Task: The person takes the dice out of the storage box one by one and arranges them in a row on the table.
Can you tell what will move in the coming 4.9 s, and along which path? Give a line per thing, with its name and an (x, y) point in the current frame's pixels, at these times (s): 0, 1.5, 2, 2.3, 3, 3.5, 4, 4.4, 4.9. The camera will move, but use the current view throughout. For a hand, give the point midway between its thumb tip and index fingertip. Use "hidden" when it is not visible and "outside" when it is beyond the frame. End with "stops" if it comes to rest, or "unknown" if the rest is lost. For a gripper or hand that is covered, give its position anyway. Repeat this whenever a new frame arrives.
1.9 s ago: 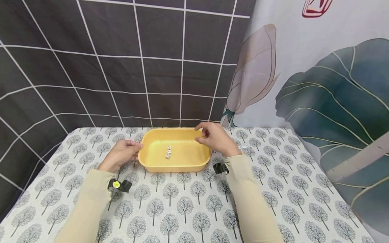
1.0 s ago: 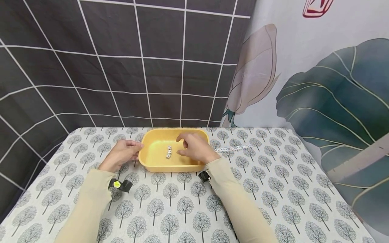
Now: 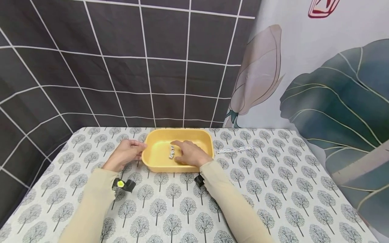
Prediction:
small white die: (172, 148) (177, 153) (181, 149) (183, 147) (191, 141) (201, 135) (211, 133) (220, 131) (226, 130)
right hand: (175, 152) (179, 155) (182, 153) (185, 151) (194, 144) (205, 139) (214, 136) (222, 133) (229, 132)

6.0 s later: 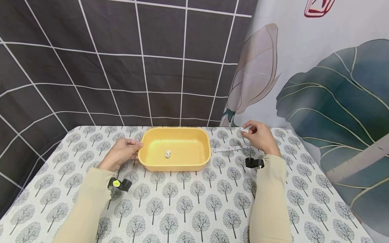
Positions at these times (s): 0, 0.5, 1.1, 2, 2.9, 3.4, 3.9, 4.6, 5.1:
small white die: (242, 129) (249, 132) (255, 138) (253, 145) stops
right hand: (245, 131) (253, 134) (258, 140) (258, 146) (253, 140) (240, 133) (226, 130) (206, 134) (189, 142)

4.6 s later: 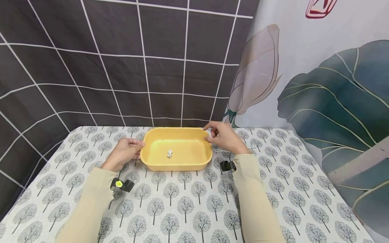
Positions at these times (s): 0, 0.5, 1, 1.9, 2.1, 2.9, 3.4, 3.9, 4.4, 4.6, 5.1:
small white die: (170, 152) (170, 152) (170, 152) (170, 152) (170, 152) (173, 153) (177, 148) (184, 144) (189, 142) (192, 140) (202, 135)
right hand: (206, 135) (190, 143) (179, 150) (172, 155) (172, 154) (176, 156) (179, 151) (185, 147) (192, 145) (195, 143) (205, 138)

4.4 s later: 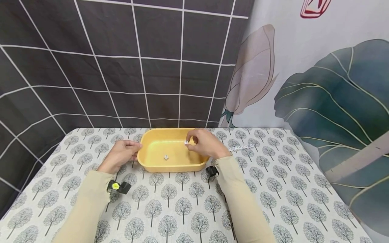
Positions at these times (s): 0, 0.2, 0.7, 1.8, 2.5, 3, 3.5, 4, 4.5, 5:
small white die: (187, 142) (190, 141) (199, 135) (222, 129) (236, 129) (248, 131) (255, 137) (255, 144) stops
right hand: (189, 145) (192, 144) (203, 138) (226, 132) (240, 132) (252, 133) (258, 139) (260, 146) (258, 146) (256, 142)

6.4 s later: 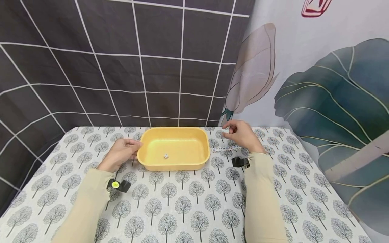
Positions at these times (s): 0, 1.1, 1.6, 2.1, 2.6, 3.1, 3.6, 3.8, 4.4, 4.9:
small white die: (166, 156) (166, 156) (166, 156) (166, 156) (166, 156) (166, 156) (167, 156) (168, 155) (170, 151) (177, 147)
right hand: (225, 132) (190, 138) (178, 144) (173, 150) (170, 156) (168, 159) (168, 159) (169, 158) (172, 154) (179, 150)

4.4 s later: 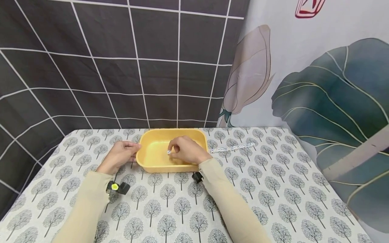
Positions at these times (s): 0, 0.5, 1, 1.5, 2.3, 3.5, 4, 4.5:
small white die: (169, 153) (175, 148) (184, 142) (195, 137) (209, 131) (233, 128) (246, 130) (254, 133)
right hand: (170, 155) (177, 151) (187, 144) (197, 139) (213, 134) (236, 130) (249, 131) (258, 135)

